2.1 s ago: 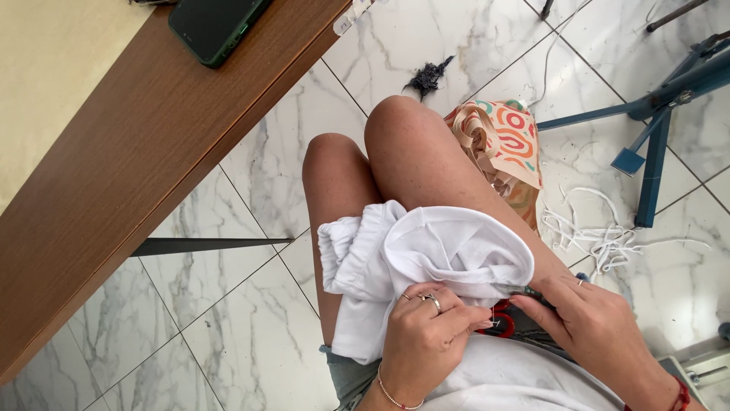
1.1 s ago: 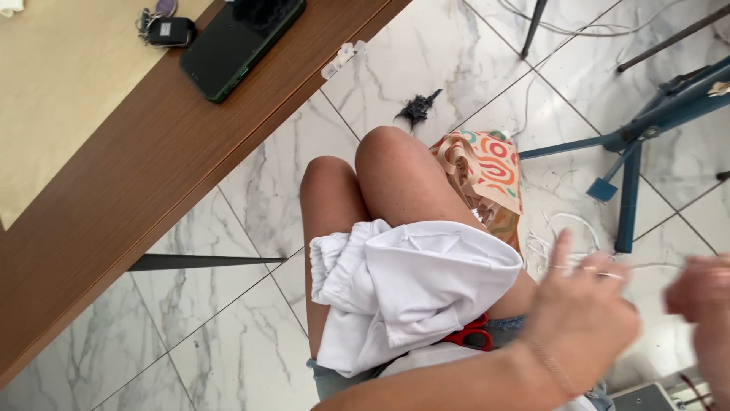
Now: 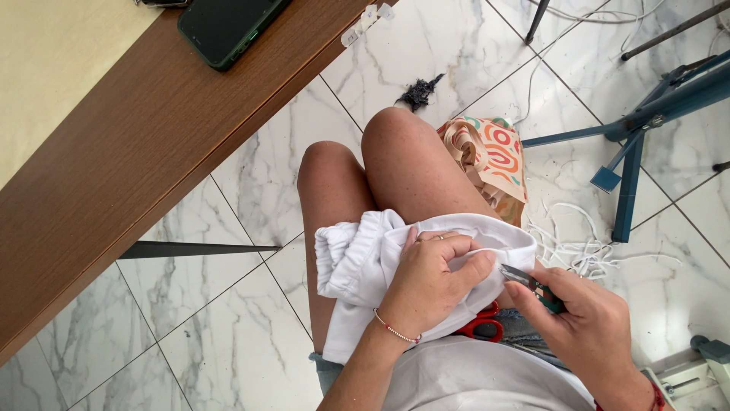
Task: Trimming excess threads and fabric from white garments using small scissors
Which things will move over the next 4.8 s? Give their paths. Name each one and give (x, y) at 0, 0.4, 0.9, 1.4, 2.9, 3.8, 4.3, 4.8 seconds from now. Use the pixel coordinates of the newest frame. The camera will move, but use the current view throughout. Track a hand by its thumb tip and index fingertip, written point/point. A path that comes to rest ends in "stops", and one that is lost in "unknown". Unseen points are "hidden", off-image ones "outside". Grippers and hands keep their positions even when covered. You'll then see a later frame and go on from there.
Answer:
white shorts with elastic waistband: (394, 265) (393, 264) (386, 258) (423, 261) (424, 258) (432, 264) stops
green thread snips: (536, 288) (540, 289) (575, 273) (528, 322) (466, 333) (479, 355) stops
left hand: (489, 253)/(476, 275) (490, 253)/(478, 273) (512, 260)/(513, 246) (442, 362)/(389, 315) (407, 324)/(402, 316) (425, 342)/(420, 347) (435, 351)/(430, 351) (442, 356)/(433, 355)
right hand: (515, 288)/(527, 275) (515, 290)/(528, 276) (511, 275)/(580, 285) (477, 300)/(522, 325) (462, 361)/(454, 318) (471, 371)/(478, 355) (469, 369)/(477, 352) (474, 372)/(484, 364)

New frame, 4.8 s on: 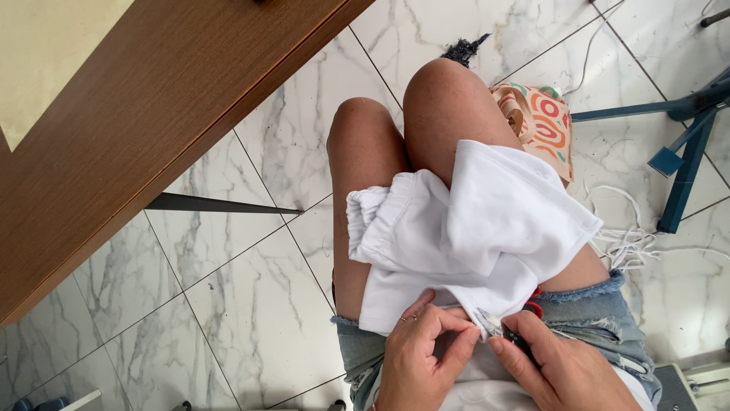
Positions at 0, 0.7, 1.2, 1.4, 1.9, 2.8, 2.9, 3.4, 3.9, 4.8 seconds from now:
green thread snips: (508, 333) (579, 310) (582, 291) (585, 297) (572, 298) (604, 291) (576, 295) (586, 298) (589, 301) (566, 311)
left hand: (474, 330)/(464, 328) (514, 296)/(508, 304) (551, 308)/(524, 276) (533, 285)/(520, 286) (526, 268)/(516, 275) (300, 244)/(276, 224) (423, 276)/(416, 266) (502, 293)/(488, 292) (516, 299)/(515, 302) (510, 305)/(504, 311)
right hand: (501, 348)/(511, 342) (541, 314)/(535, 295) (551, 301)/(534, 295) (548, 306)/(530, 298) (570, 317)/(572, 300) (572, 295)/(561, 287) (545, 295)/(534, 292) (551, 297)/(540, 304) (558, 308)/(560, 289) (567, 322)/(597, 320)

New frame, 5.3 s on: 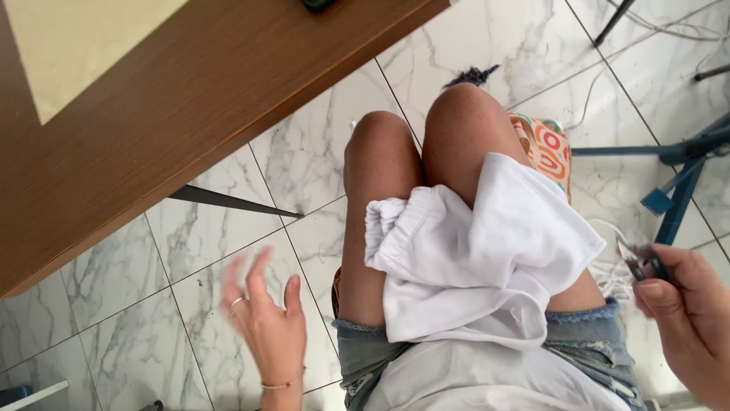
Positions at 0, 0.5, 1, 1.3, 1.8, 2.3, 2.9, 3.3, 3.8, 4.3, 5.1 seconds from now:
white shorts with elastic waistband: (477, 251) (479, 248) (467, 246) (489, 255) (440, 247) (395, 207) (399, 209) (412, 215) (409, 214) stops
green thread snips: (644, 263) outside outside stops
red-handled scissors: hidden hidden hidden (529, 366) (529, 366) (492, 317) (603, 324) (602, 300) (564, 295) (562, 301) (543, 278)
left hand: (305, 286)/(278, 262) (472, 296)/(472, 285) (589, 234)/(560, 221) (528, 291)/(500, 312) (330, 307)/(349, 268) (469, 246)/(414, 163) (474, 238)/(467, 212) (506, 249)/(500, 202) (508, 253)/(500, 205) (505, 254)/(493, 206) (506, 257)/(479, 199)
right hand: (646, 284)/(645, 256) outside (569, 154)/(561, 141) (586, 214)/(579, 225) (559, 181)/(467, 210) (527, 317)/(504, 304) (610, 375)/(605, 333) (559, 346)/(605, 307) (528, 341)/(577, 306) (536, 347)/(577, 312) (516, 335)/(563, 293)

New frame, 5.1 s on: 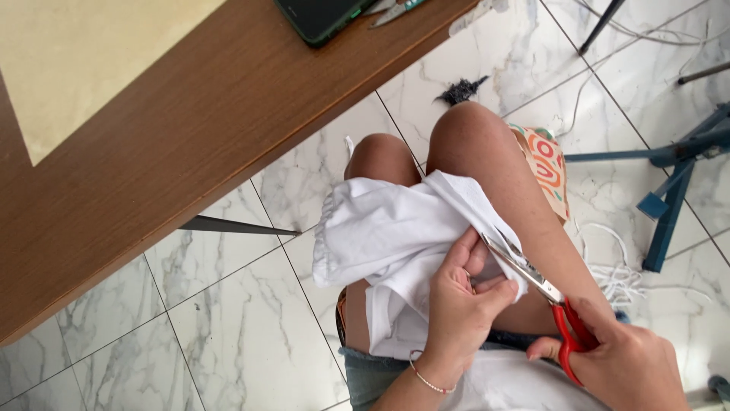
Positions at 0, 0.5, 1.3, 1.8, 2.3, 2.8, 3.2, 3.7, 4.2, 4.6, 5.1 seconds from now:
white shorts with elastic waistband: (408, 237) (405, 233) (399, 235) (399, 237) (399, 236) (399, 237) (399, 234) (400, 253) (447, 264) (454, 253) (454, 257)
red-handled scissors: (552, 296) (556, 308) (541, 297) (537, 298) (539, 294) (534, 289) (581, 291) (498, 226) (555, 106) (653, 305) (591, 322)
left hand: (519, 283)/(485, 223) (502, 259)/(475, 214) (497, 260)/(466, 211) (500, 262)/(469, 212) (499, 266)/(467, 209) (506, 278)/(470, 215) (457, 288)/(457, 250) (414, 282)/(417, 301) (543, 289)/(537, 262) (553, 282)/(534, 237) (560, 282)/(538, 235)
right hand: (529, 356)/(574, 311) (537, 365)/(574, 318) (520, 354)/(562, 307) (518, 351)/(557, 314) (519, 348)/(557, 321) (515, 340)/(542, 307) (549, 338)/(572, 315) (471, 259)/(509, 258) (542, 162)/(561, 143) (625, 364)/(650, 325) (571, 373)/(610, 336)

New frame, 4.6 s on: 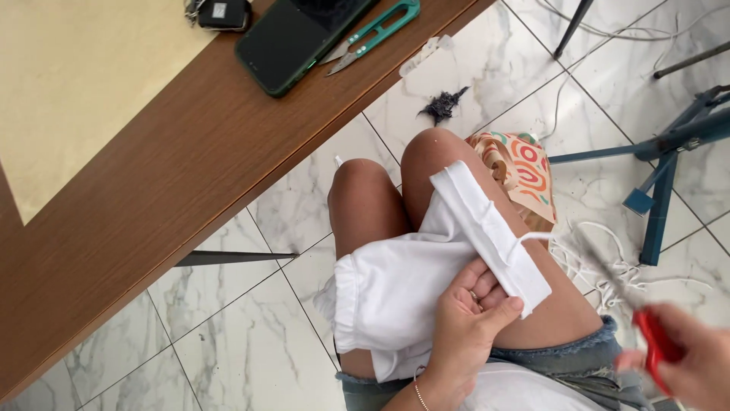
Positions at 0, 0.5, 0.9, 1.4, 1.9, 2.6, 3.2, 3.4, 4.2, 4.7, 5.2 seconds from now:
white shorts with elastic waistband: (428, 274) (428, 278) (422, 276) (418, 276) (412, 277) (411, 280) (413, 280) (412, 282) (420, 284) (420, 288) (422, 292)
red-handled scissors: (633, 306) (575, 326) (568, 318) (556, 300) (554, 298) (560, 298) (557, 296) (556, 302) (563, 300) (565, 297) (560, 293)
left hand: (522, 298)/(504, 252) (529, 297)/(507, 250) (516, 277)/(489, 232) (508, 264)/(484, 226) (481, 240)/(484, 231) (492, 245)/(483, 224) (503, 248)/(490, 221) (505, 250)/(483, 211) (526, 273)/(497, 220) (528, 268)/(510, 231) (535, 290)/(504, 228)
right hand: (610, 367)/(632, 326) (560, 380)/(594, 340) (560, 366)/(582, 330) (552, 351)/(574, 305) (529, 346)/(566, 312) (531, 343)/(573, 314) (537, 344)/(572, 314) (539, 352)/(572, 313) (542, 351)/(575, 314) (547, 340)/(582, 329) (545, 341)/(574, 313)

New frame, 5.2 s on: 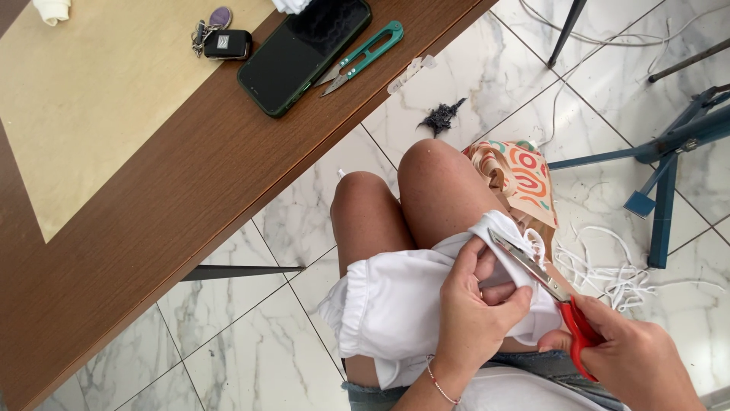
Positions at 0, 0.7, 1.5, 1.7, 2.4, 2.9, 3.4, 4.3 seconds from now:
white shorts with elastic waistband: (420, 295) (431, 214) (449, 218) (451, 211) (453, 210) stops
red-handled scissors: (559, 293) (616, 310) (598, 360) (598, 356) (569, 323) (575, 322) (564, 307) (561, 294)
left hand: (528, 288)/(496, 230) (500, 297)/(390, 182) (553, 302)/(539, 257) (568, 301)/(541, 245) (580, 287)/(540, 230) (558, 257)/(526, 220) (563, 268)/(532, 224) (567, 263)/(533, 207)
right hand: (547, 342)/(574, 313) (578, 355)/(604, 321) (576, 406)/(606, 366) (571, 396)/(602, 367) (537, 365)/(581, 343) (555, 360)/(586, 348) (543, 351)/(577, 324) (540, 340)/(564, 306)

